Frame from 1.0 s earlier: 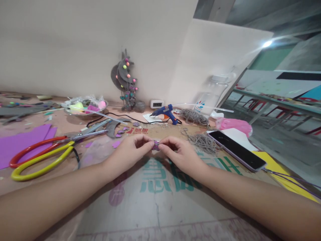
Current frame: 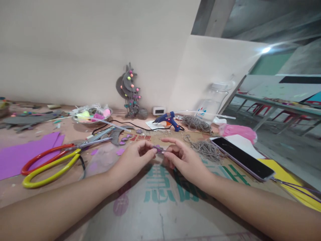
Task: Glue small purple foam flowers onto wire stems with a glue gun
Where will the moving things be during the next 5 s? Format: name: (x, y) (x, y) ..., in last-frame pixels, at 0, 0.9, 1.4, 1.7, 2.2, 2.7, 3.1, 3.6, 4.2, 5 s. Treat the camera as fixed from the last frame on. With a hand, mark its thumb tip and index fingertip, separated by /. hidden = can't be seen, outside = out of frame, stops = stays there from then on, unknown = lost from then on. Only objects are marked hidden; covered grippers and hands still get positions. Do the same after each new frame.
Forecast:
small purple foam flower with gray twine: (159, 149) (158, 148) (158, 148) (159, 149) (160, 152) (159, 150) (159, 150) (161, 153) (162, 156) (161, 153)
left hand: (157, 150)/(156, 153) (157, 148)/(155, 151) (156, 148)/(156, 152) (157, 150)/(157, 153) (159, 154)/(157, 157) (158, 151)/(158, 154) (157, 151)/(157, 154) (159, 154)/(158, 157) (160, 157)/(160, 161) (159, 154)/(158, 158)
right hand: (165, 153)/(161, 141) (176, 153)/(167, 152) (165, 155)/(165, 139) (168, 153)/(164, 144) (170, 155)/(166, 154) (164, 161)/(165, 144) (166, 158)/(164, 145) (170, 154)/(167, 154) (169, 153)/(165, 154) (166, 154)/(163, 156)

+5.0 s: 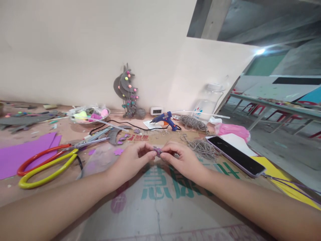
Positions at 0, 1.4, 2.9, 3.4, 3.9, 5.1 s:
blue hot glue gun: (165, 118) (166, 116) (184, 152) stops
right hand: (163, 153)/(160, 155) (164, 122)/(165, 122) (176, 162)/(180, 159) (176, 162)/(180, 160) stops

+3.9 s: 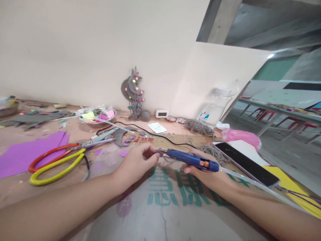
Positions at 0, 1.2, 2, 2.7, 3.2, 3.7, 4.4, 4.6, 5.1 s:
small purple foam flower with gray twine: (160, 153) (160, 152) (159, 151) (158, 151) (160, 151) (159, 150) (160, 151) (160, 151) (155, 146)
blue hot glue gun: (193, 159) (193, 158) (194, 158) (186, 115) (166, 121) stops
left hand: (159, 155)/(157, 159) (159, 154)/(156, 158) (158, 152)/(155, 155) (159, 152)/(155, 156) (159, 152)/(156, 156) (158, 151)/(156, 156) (160, 152)/(156, 158) (159, 152)/(156, 157) (157, 147)/(158, 148)
right hand: (183, 167)/(188, 165) (184, 165)/(190, 165) (183, 163)/(188, 164) (182, 120)/(180, 125) (165, 125)/(168, 126) (170, 145)/(174, 144) (170, 153)/(170, 155) (170, 152)/(170, 158) (171, 156)/(170, 156)

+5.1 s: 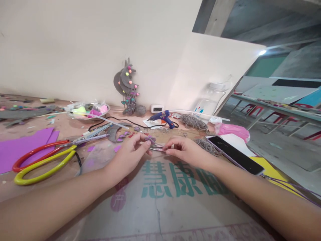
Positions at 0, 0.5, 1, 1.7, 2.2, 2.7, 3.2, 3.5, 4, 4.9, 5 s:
small purple foam flower with gray twine: (150, 141) (155, 146) (155, 147) (159, 151) (158, 148) (159, 152) (157, 147) (158, 149) (160, 152) (157, 148) (157, 148)
pink utility knife: (159, 149) (164, 144) (156, 143) stops
left hand: (152, 141)/(152, 143) (156, 146)/(156, 148) (156, 148)/(155, 152) (158, 153)/(156, 159) (156, 150)/(152, 156) (158, 153)/(156, 159) (156, 149)/(153, 156) (156, 150)/(153, 157) (158, 154)/(159, 159) (160, 153)/(159, 153) (159, 152)/(159, 154)
right hand: (166, 150)/(164, 150) (167, 148)/(165, 141) (166, 156)/(162, 147) (165, 154)/(165, 150) (167, 153)/(165, 151) (165, 154)/(167, 156) (167, 153)/(164, 145) (169, 150)/(166, 152) (166, 146)/(166, 152) (160, 146)/(161, 151) (160, 146)/(161, 152)

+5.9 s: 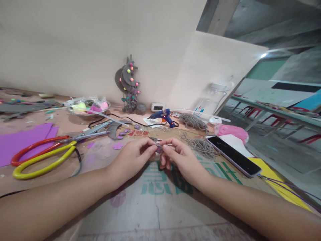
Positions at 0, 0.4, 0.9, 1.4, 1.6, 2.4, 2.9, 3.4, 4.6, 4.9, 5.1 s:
left hand: (155, 147)/(158, 153) (156, 148)/(159, 153) (157, 150)/(160, 153) (158, 153)/(162, 154) (159, 154)/(162, 155) (157, 148)/(158, 152) (157, 149)/(158, 152) (155, 144)/(157, 146) (157, 149)/(160, 151) (159, 149)/(159, 150) (157, 146)/(158, 150)
right hand: (162, 145)/(161, 146) (161, 146)/(162, 147) (164, 143)/(163, 146) (162, 148)/(162, 151) (161, 148)/(162, 152) (169, 139)/(169, 150) (165, 144)/(162, 144) (162, 147)/(162, 150) (162, 148)/(161, 147) (161, 148)/(162, 149) (160, 149)/(160, 150)

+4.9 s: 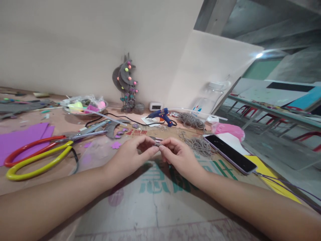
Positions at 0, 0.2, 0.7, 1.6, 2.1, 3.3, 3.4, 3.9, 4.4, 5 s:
left hand: (157, 148)/(157, 148) (155, 144)/(156, 148) (152, 142)/(152, 148) (153, 144)/(154, 150) (157, 146)/(157, 147) (152, 145)/(150, 149) stops
right hand: (159, 147)/(160, 148) (158, 147)/(158, 149) (159, 147)/(161, 143) (160, 146)/(160, 146) (161, 143)/(160, 149) (167, 138)/(164, 135) (163, 142)/(160, 138) unknown

